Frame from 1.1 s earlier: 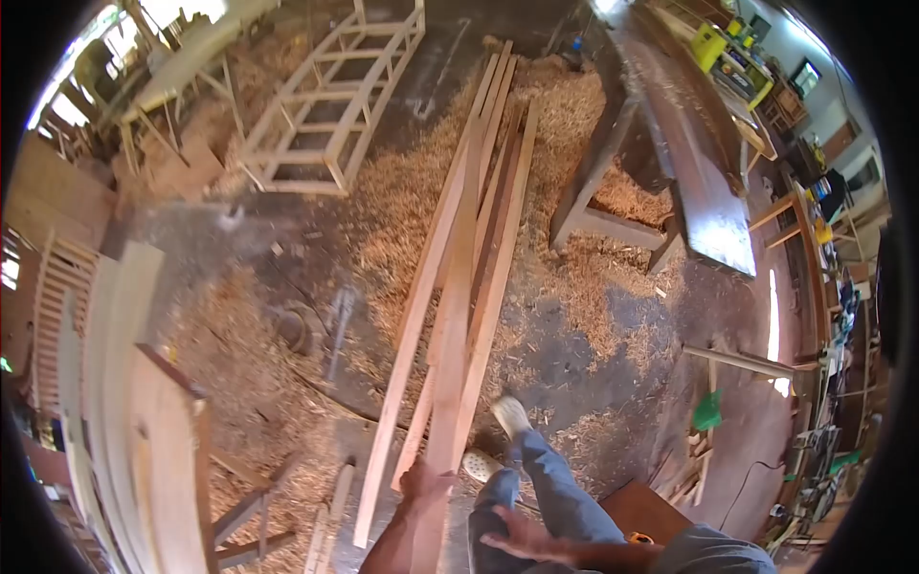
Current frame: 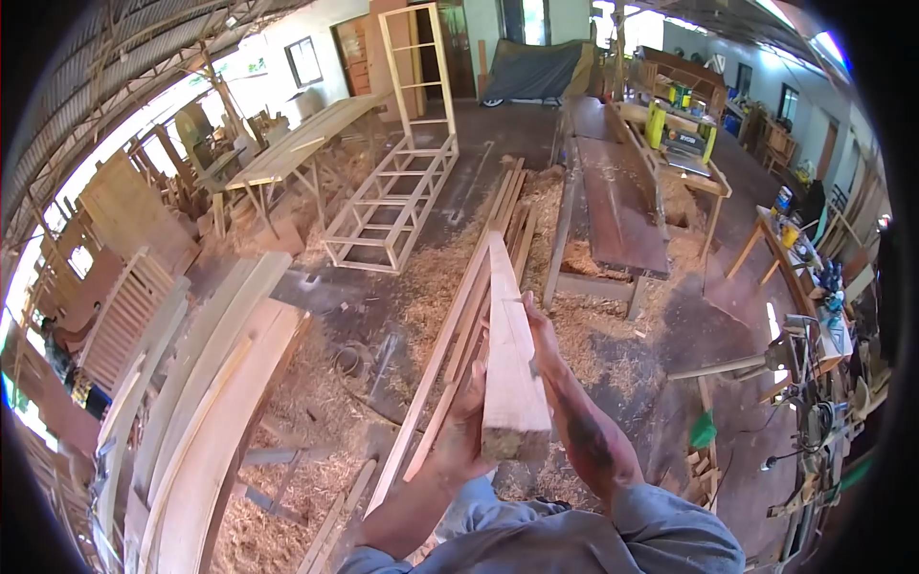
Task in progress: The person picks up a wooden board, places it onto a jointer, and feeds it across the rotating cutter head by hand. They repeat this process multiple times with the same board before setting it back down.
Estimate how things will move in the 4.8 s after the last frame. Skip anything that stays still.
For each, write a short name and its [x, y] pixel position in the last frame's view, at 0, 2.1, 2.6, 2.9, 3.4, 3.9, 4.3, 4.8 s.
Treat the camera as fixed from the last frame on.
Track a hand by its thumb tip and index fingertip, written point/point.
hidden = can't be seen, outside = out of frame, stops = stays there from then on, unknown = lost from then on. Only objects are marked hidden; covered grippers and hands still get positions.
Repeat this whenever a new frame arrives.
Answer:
long light wooden board: [507, 323] hidden hidden hidden [607, 242] [607, 230] [602, 218] [597, 199]

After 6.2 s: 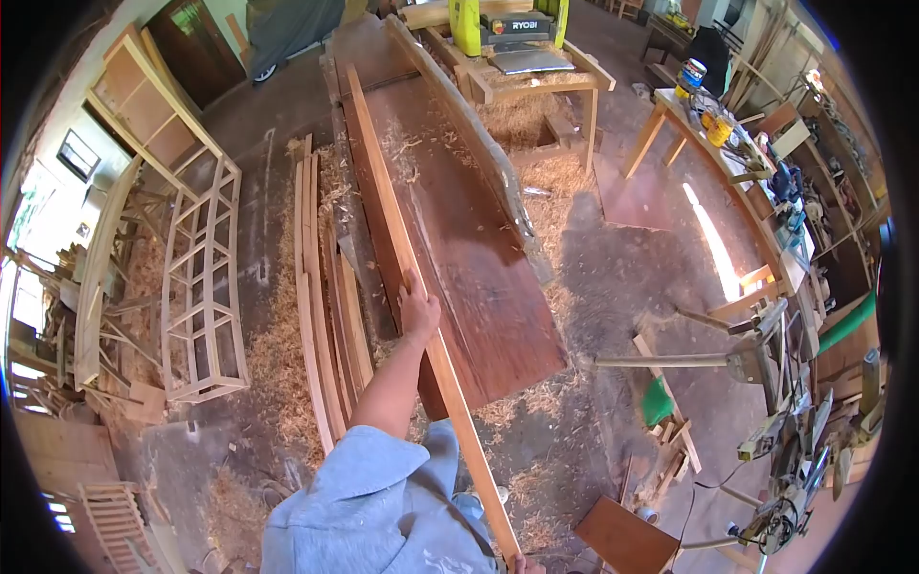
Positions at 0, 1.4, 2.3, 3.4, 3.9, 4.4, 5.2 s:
long light wooden board: [414, 280] [404, 224] [340, 117] [342, 59] [340, 59] [334, 49] [329, 49]
left hand: [428, 296]/[408, 268] [306, 495]/[301, 497] [269, 430]/[271, 439] [290, 232]/[287, 242] [302, 213]/[291, 223] [299, 214]/[289, 227] [297, 223]/[289, 234]
right hand: [509, 562]/[522, 545] [496, 497]/[505, 475] [404, 244]/[412, 221] [369, 120]/[367, 113] [360, 91]/[358, 86] [357, 84]/[358, 77] [355, 117]/[360, 110]

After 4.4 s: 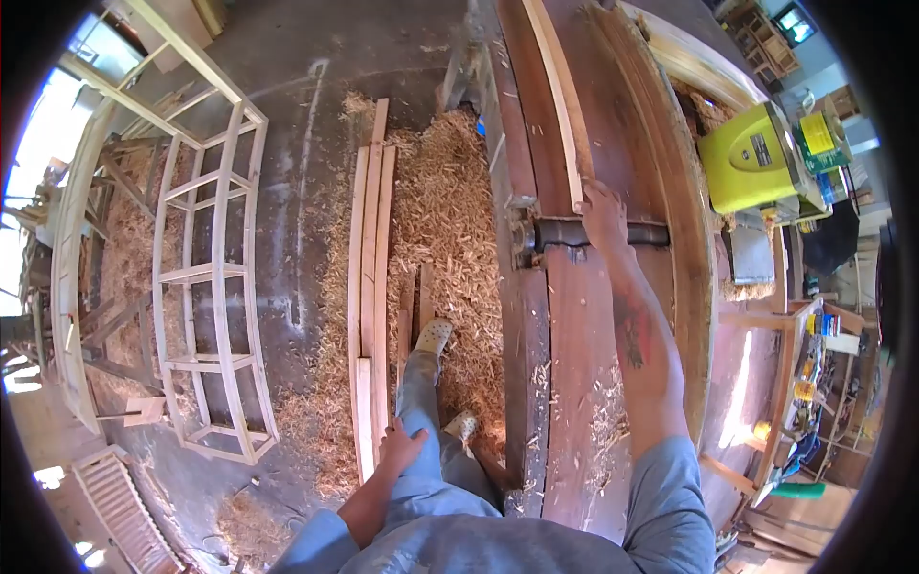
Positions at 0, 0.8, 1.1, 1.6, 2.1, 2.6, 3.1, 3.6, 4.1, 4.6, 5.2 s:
long light wooden board: [557, 69] [577, 99] [580, 114] [552, 77] [544, 68] [547, 78] [586, 192] [563, 124] [563, 119] [556, 81] [587, 225]
left hand: [425, 432]/[395, 419] [420, 442]/[394, 428] [423, 444]/[398, 429] [415, 439]/[391, 426] [422, 429]/[398, 415] [426, 437]/[401, 422] [449, 459]/[426, 444] [542, 405]/[515, 393] [544, 412]/[517, 396] [544, 409]/[518, 395] [537, 398]/[522, 392]
right hand: [582, 207]/[587, 187] [578, 352]/[590, 336] [578, 358]/[587, 342] [579, 249]/[585, 234] [577, 197]/[582, 185] [573, 260]/[579, 248] [572, 446]/[581, 434] [585, 302]/[589, 288] [589, 235]/[592, 226] [583, 196]/[587, 183] [576, 418]/[583, 405]

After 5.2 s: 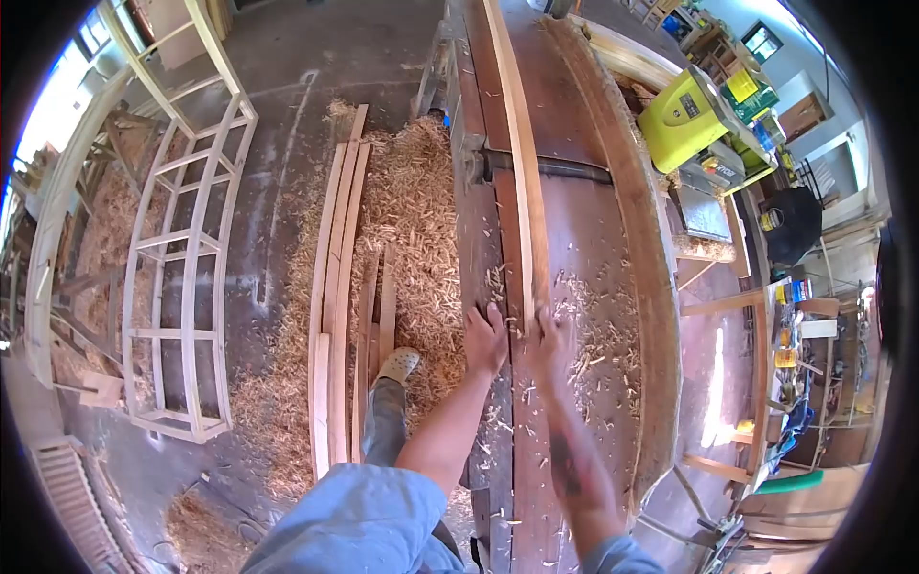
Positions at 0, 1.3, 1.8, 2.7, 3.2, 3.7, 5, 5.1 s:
long light wooden board: [520, 122] [505, 66] [498, 50] [534, 195] [535, 196] [514, 91] [492, 43] [486, 41]
right hand: [538, 322]/[543, 307] [527, 164]/[528, 158] [517, 125]/[519, 121] [530, 438]/[541, 424] [542, 451]/[547, 439] [537, 217]/[539, 209] [517, 130]/[519, 128] [506, 125]/[510, 121]

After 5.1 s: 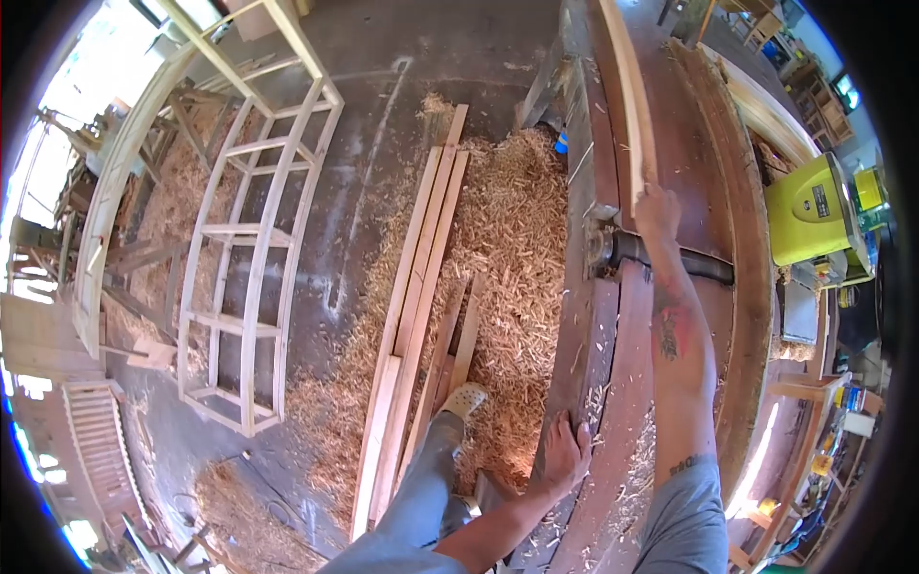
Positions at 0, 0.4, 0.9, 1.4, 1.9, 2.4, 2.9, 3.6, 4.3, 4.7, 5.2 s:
long light wooden board: [632, 79] [595, 87] [545, 192] [520, 272] [474, 370] [365, 471] [339, 503] outside [526, 560] [542, 569] [551, 557]
left hand: [584, 427]/[563, 413] [475, 339]/[511, 350] [386, 458]/[365, 437] [314, 495]/[304, 464] [384, 505]/[377, 475] [361, 507]/[355, 480] [344, 505]/[335, 480] [379, 556]/[416, 546] outside outside/[566, 550] [583, 542]/[573, 522]
right hand: [642, 196]/[646, 190] [535, 284]/[569, 265] [534, 355]/[550, 346] [458, 317]/[460, 322] [450, 425]/[478, 391] [529, 300]/[493, 277] [688, 510]/[662, 493] outside outside outside outside

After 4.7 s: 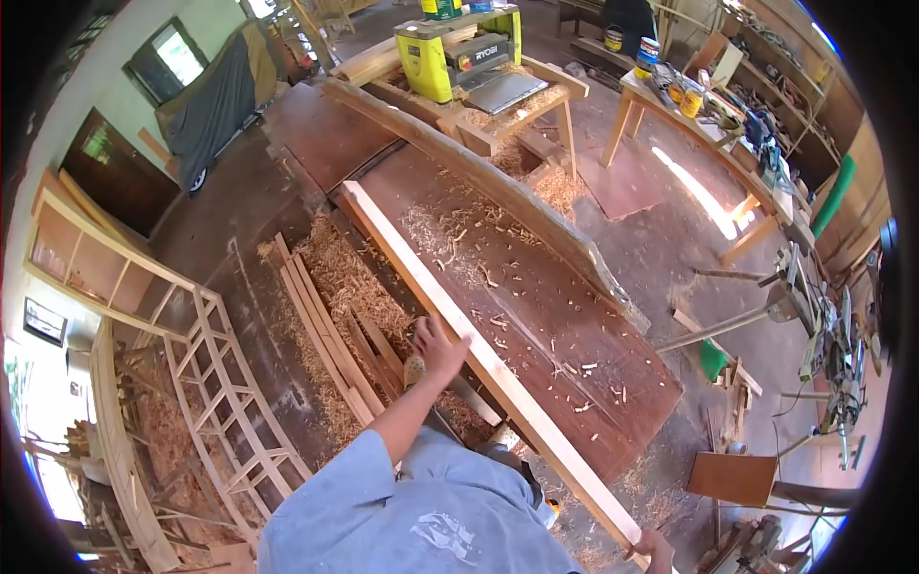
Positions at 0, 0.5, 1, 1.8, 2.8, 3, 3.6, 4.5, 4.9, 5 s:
long light wooden board: [488, 366] [485, 354] [473, 331] [462, 314] [416, 252] [409, 244] [386, 217] [408, 246] [392, 231] [394, 231]
left hand: [472, 339]/[435, 317] [466, 312]/[430, 305] [450, 290]/[419, 286] [434, 265]/[406, 266] [392, 212]/[376, 207] [387, 206]/[372, 201] [410, 229]/[386, 225] [435, 256]/[407, 242] [430, 238]/[392, 240] [460, 267]/[416, 265]
right hand: [625, 557]/[639, 539] [635, 539]/[645, 511] [634, 524]/[642, 514] [628, 508]/[638, 496] [582, 447]/[590, 422] [575, 439]/[584, 415] [512, 364]/[517, 335] [582, 454]/[593, 427] [566, 429]/[573, 406] [561, 420]/[566, 396]

